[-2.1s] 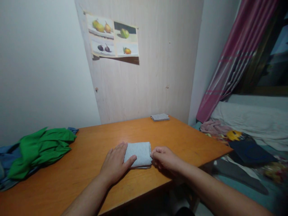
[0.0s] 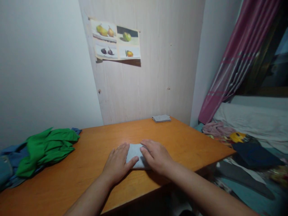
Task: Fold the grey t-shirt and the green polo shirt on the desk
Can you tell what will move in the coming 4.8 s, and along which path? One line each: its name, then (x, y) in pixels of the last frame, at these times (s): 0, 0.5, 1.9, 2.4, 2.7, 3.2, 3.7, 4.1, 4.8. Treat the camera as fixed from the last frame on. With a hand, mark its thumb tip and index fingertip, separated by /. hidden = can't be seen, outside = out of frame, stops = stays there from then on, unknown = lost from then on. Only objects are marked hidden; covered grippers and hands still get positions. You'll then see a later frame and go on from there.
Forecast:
grey t-shirt: (137, 156) (134, 157) (130, 157) (133, 155) (137, 155) (160, 199) outside outside outside
left hand: (136, 158)/(129, 146) (126, 151)/(124, 145) (113, 154)/(114, 156) (120, 159)/(116, 155) (121, 151)/(117, 150) (146, 211)/(137, 162) outside/(147, 201) outside outside
right hand: (142, 150)/(140, 145) (139, 159)/(141, 148) (133, 165)/(133, 153) (125, 174)/(127, 158) (137, 161)/(135, 155) (172, 197)/(158, 168) outside/(162, 206) outside outside/(179, 206)

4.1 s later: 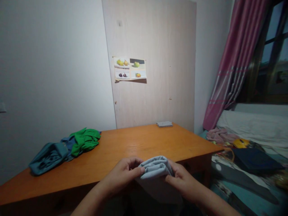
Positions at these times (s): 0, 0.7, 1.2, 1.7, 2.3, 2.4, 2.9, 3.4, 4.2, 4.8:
grey t-shirt: (158, 181) (157, 184) (157, 184) (157, 187) (160, 185) (162, 183) (160, 183) (159, 183) (154, 178) (151, 181)
left hand: (145, 169)/(147, 169) (148, 183)/(156, 173) (149, 181)/(156, 174) (146, 181)/(155, 176) (146, 168)/(146, 166) (146, 168)/(148, 163) (152, 175)/(148, 170) (148, 177)/(149, 167) (156, 166)/(154, 163) (153, 158)/(152, 165)
right hand: (162, 178)/(155, 169) (166, 176)/(164, 162) (168, 182)/(163, 178) (169, 182)/(166, 177) (167, 176)/(163, 168) (167, 172)/(164, 164) (169, 175)/(163, 161) (165, 172)/(159, 166) (161, 168)/(155, 163) (161, 171)/(157, 168)

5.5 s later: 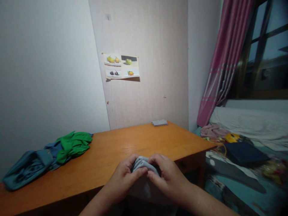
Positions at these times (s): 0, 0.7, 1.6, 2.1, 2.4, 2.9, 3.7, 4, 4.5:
grey t-shirt: (144, 185) (134, 176) (143, 189) (138, 187) (138, 190) (137, 192) (126, 196) (122, 199) (122, 199)
left hand: (146, 170)/(144, 169) (119, 161)/(121, 158) (139, 189)/(140, 180) (134, 179)/(138, 167) (134, 179)/(137, 164) (133, 177)/(137, 164) (119, 179)/(126, 166) (116, 183)/(125, 167) (117, 185)/(126, 170)
right hand: (150, 175)/(150, 171) (156, 173)/(156, 168) (147, 168)/(145, 166) (153, 169)/(148, 150) (149, 171)/(149, 167) (150, 172)/(146, 168) (148, 178)/(145, 174) (146, 181)/(144, 176) (148, 180)/(149, 181)

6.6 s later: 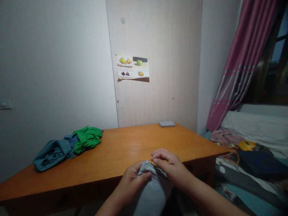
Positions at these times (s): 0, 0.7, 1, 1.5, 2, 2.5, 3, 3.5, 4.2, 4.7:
grey t-shirt: (152, 190) (153, 195) (152, 195) (151, 196) (154, 188) (147, 163) (145, 152) (146, 150) (148, 151) (149, 150)
left hand: (151, 174)/(154, 171) (152, 182)/(153, 180) (152, 181)/(154, 179) (153, 179)/(155, 177) (154, 178)/(150, 172) (136, 153)/(135, 158) (137, 138)/(133, 144) (136, 135)/(133, 141) (147, 146)/(146, 142) (147, 146)/(146, 142)
right hand: (154, 161)/(153, 164) (152, 171)/(148, 175) (150, 175)/(147, 177) (148, 177)/(147, 157) (151, 168)/(154, 172) (155, 140)/(159, 146) (152, 138)/(157, 143) (153, 142)/(157, 144) (156, 140)/(158, 142) (161, 148)/(162, 149)

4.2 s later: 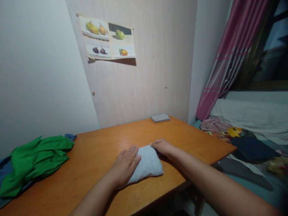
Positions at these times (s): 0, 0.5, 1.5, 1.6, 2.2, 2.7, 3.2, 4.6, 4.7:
left hand: (140, 158)/(138, 149) (141, 158)/(138, 149) (142, 159)/(139, 149) (143, 160)/(139, 149) (145, 162)/(139, 150) (144, 162)/(139, 149) (144, 163)/(140, 150) (141, 164)/(138, 151) (138, 166)/(133, 153)
right hand: (151, 145)/(154, 149) (161, 159)/(163, 162) (163, 173)/(164, 174) (165, 169)/(166, 170) (155, 154)/(159, 156) (152, 147)/(155, 149) (148, 143)/(149, 145) unknown

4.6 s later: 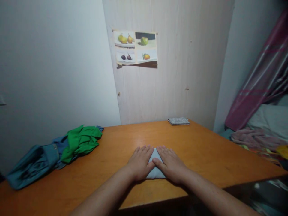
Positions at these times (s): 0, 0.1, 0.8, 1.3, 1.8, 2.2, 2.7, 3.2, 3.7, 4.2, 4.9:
grey t-shirt: (155, 164) (153, 162) (149, 162) (153, 161) (153, 156) (155, 161) (155, 162) (155, 163) (152, 162) (153, 164) (156, 162)
left hand: (156, 161)/(153, 149) (153, 162)/(148, 150) (139, 165)/(141, 156) (138, 177)/(142, 158) (138, 161)/(141, 157) (141, 144)/(140, 147) (137, 150)/(136, 156) (135, 147)/(132, 150) (136, 148)/(136, 146) (139, 159)/(143, 152) (138, 153)/(142, 152)

